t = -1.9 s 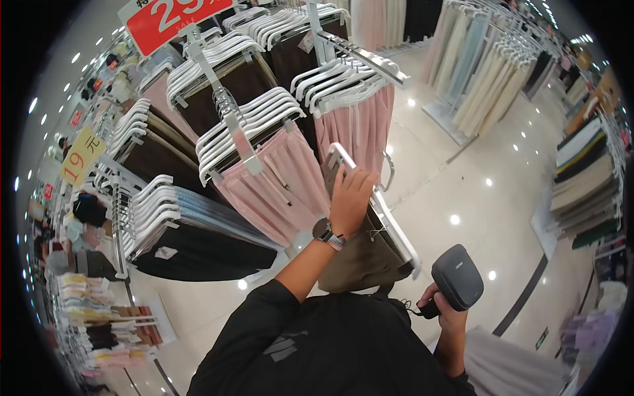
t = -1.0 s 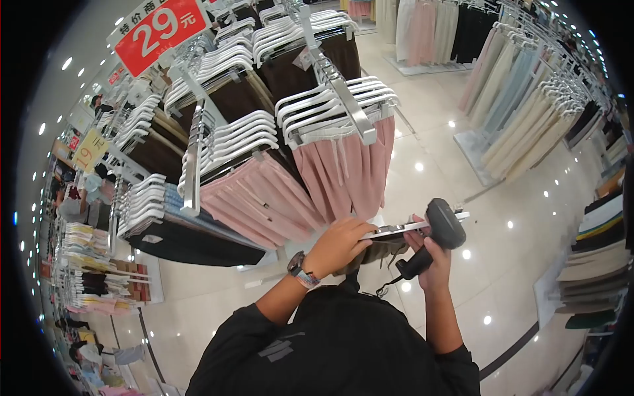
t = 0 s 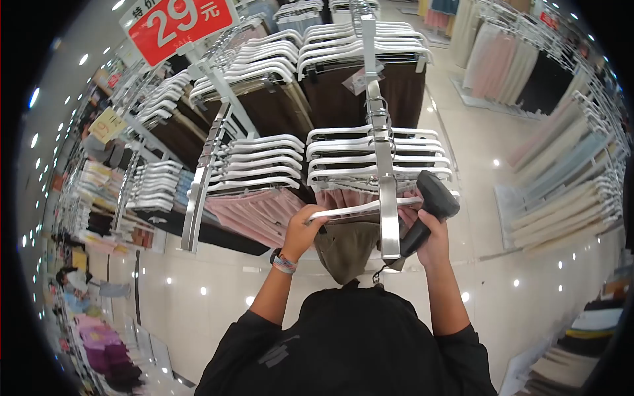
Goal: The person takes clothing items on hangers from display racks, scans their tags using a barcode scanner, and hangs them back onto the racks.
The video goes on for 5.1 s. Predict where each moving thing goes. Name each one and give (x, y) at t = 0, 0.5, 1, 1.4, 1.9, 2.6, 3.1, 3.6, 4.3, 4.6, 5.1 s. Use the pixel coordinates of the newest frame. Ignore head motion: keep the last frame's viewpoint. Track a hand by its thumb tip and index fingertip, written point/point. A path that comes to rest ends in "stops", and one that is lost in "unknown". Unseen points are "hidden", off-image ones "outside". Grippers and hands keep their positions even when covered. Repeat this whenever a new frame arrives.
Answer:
black barcode scanner: (435, 198) (432, 172) (413, 249) (268, 277) (178, 236) (152, 204) (151, 201) (136, 210) (137, 290) (153, 331) (224, 374)
olive brown pants on hanger: (352, 241) (355, 210) (367, 217) stops
black pants on hanger: (176, 226) (176, 226) (176, 226) (176, 226) (176, 226) (176, 226) (176, 226) (154, 233) (167, 273) (177, 290) (186, 316)
left hand: (326, 219)/(325, 215) (330, 184)/(328, 177) (303, 240)/(304, 230) (238, 307)/(242, 304) (207, 335)/(210, 332) (169, 293)/(173, 291) (162, 276)/(166, 273) (158, 280)/(162, 279) (142, 268)/(137, 261) (151, 276)/(143, 271) (131, 280)/(137, 262)
right hand: (420, 212)/(418, 190) (421, 184)/(416, 167) (401, 259)/(401, 257) (270, 295)/(272, 288) (178, 254)/(180, 249) (151, 219)/(153, 213) (146, 211)/(151, 199) (134, 216)/(135, 204) (134, 291)/(137, 275) (150, 336)/(146, 314) (217, 374)/(215, 369)

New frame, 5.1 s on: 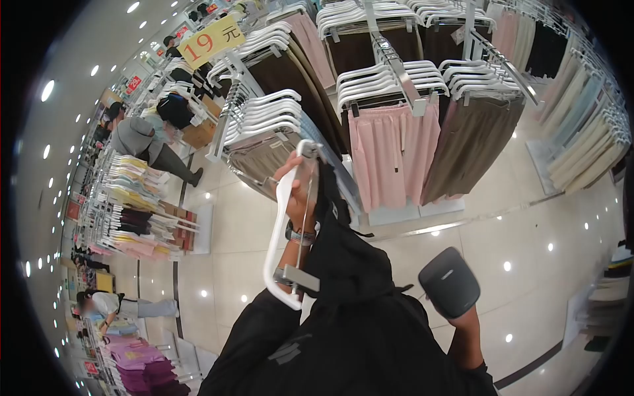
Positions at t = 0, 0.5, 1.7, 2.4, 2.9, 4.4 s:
black barcode scanner: (449, 283) (409, 287) (374, 262) (458, 285) (514, 316) (526, 259)
black pants on hanger: (342, 252) (339, 234) (351, 218) (400, 252) (432, 264) (465, 216)
left hand: (292, 180)/(295, 160) (293, 174)/(306, 152) (306, 187)/(303, 167) (414, 253)/(424, 240) (468, 278)/(484, 260) (483, 169)/(496, 177)
right hand: (431, 297)/(432, 286) (399, 309)/(404, 287) (348, 277)/(363, 260) (431, 293)/(438, 284) (490, 326)/(499, 310) (512, 273)/(511, 273)

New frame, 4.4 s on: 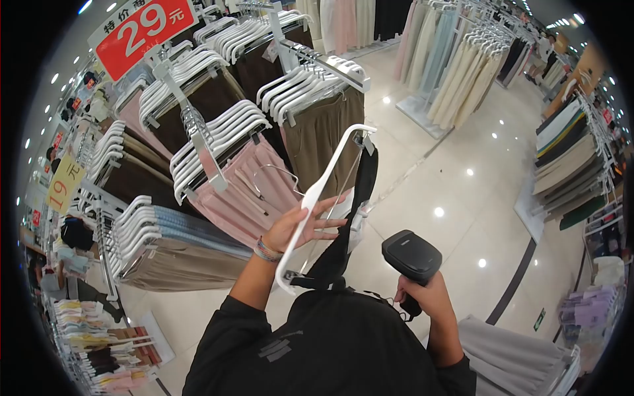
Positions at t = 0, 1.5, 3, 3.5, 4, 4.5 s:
black barcode scanner: (411, 258) (363, 67) (359, 150) (196, 224) (134, 244) (129, 236)
black pants on hanger: (347, 226) (343, 158) (327, 155) stops
beige pants on hanger: (183, 268) (183, 268) (183, 268) (183, 268) (183, 268) (170, 273)
left hand: (307, 208)/(330, 204) (305, 111)/(303, 112) (290, 205)/(288, 201) (266, 343)/(266, 339) (245, 357)/(246, 354) (197, 331)/(199, 327)
right hand: (400, 281)/(400, 280) (361, 78)/(351, 71) (359, 164)/(353, 162) (200, 247)/(196, 240) (134, 259)/(133, 252) (128, 252)/(128, 243)

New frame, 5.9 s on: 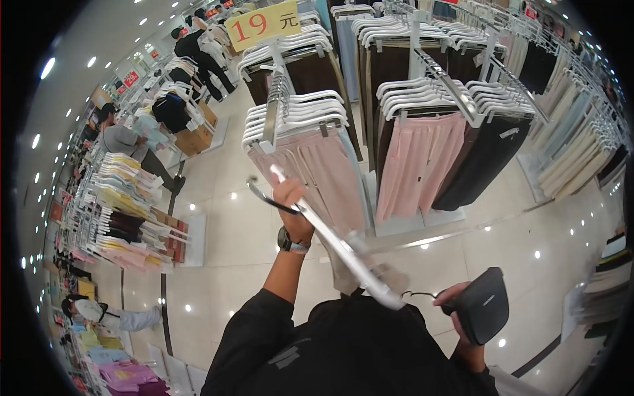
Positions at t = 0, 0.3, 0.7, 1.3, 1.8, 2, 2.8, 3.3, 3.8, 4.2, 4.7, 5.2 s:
black barcode scanner: (481, 307) (493, 308) (482, 316) (493, 284) (482, 262) (483, 258) (570, 257) (572, 199) (572, 166) (555, 128) (529, 112) (531, 115)
beige pants on hanger: (352, 262) (340, 272) (383, 270) (405, 256) (408, 250) (412, 245) (473, 238) (504, 221) (507, 208) (496, 186) (468, 168) (470, 161)
left hand: (309, 195)/(303, 189) (361, 201)/(366, 193) (430, 223)/(437, 216) (445, 196)/(457, 192) (449, 177)/(455, 175) (455, 171)/(461, 169) (520, 171)/(525, 164) (550, 188)/(552, 182) (535, 159)/(532, 151) (519, 131)/(515, 126) (493, 120)/(489, 117) (494, 115)/(488, 115)
right hand: (451, 313)/(448, 292) (477, 327)/(478, 318) (480, 341)/(478, 330) (488, 309)/(486, 298) (479, 287)/(479, 279) (480, 282)/(480, 276) (559, 264)/(556, 257) (571, 207)/(562, 191) (568, 168)/(564, 160) (552, 132)/(546, 124) (528, 118)/(523, 115) (530, 122)/(524, 115)

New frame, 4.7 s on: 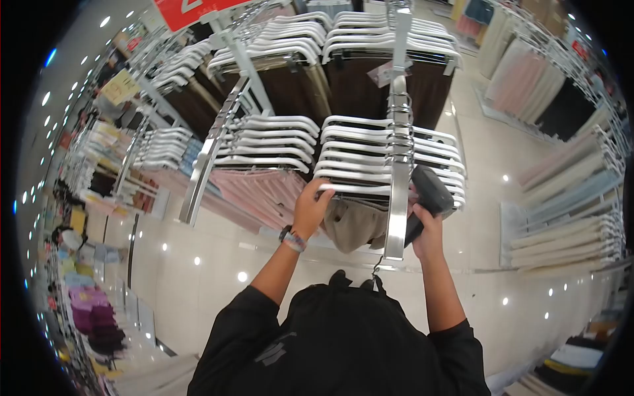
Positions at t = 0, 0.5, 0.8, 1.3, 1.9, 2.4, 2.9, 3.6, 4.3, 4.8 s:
black barcode scanner: (431, 193) (436, 198) (426, 258) (224, 239) (157, 170) (158, 152) (148, 168) (130, 251) (162, 324) (168, 351)
beige pants on hanger: (357, 220) (365, 212) (378, 223) stops
dusty pink pants on hanger: (173, 186) (173, 186) (173, 186) (173, 186) (173, 186) (169, 185) (162, 185) (167, 241) (155, 255) (186, 298)
left hand: (331, 191)/(329, 185) (332, 185)/(328, 180) (287, 222)/(289, 216) (210, 292)/(214, 292) (183, 293)/(187, 295) (159, 248)/(162, 249) (153, 220)/(157, 220) (146, 222)/(144, 216) (120, 235)/(133, 221) (146, 283)/(162, 279)
right hand: (414, 207)/(415, 194) (420, 214)/(422, 193) (407, 258)/(413, 243) (222, 255)/(225, 254) (152, 183)/(155, 171) (151, 163)/(158, 155) (142, 177)/(151, 162) (126, 253)/(135, 241) (159, 325)/(158, 321) (162, 357)/(165, 354)

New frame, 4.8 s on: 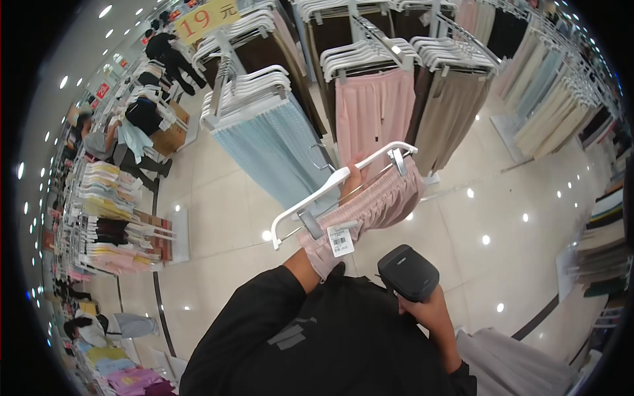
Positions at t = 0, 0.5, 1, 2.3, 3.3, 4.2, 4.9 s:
black barcode scanner: (408, 274) (412, 265) (405, 235) (528, 224) (550, 136) (504, 65) (475, 57)
dusty pink pants on hanger: (365, 213) (394, 217) (388, 194) (428, 203) (486, 172) (459, 117) (443, 107)
left hand: (352, 164)/(368, 155) (382, 186)/(400, 176) (385, 135)/(401, 130) (480, 140)/(479, 128) (499, 123)/(499, 118) (468, 70)/(463, 70) (446, 59)/(444, 59)
right hand: (400, 300)/(399, 293) (404, 288)/(404, 290) (394, 256)/(396, 261) (516, 234)/(517, 230) (545, 136)/(541, 129) (502, 70)/(496, 63) (476, 63)/(471, 61)

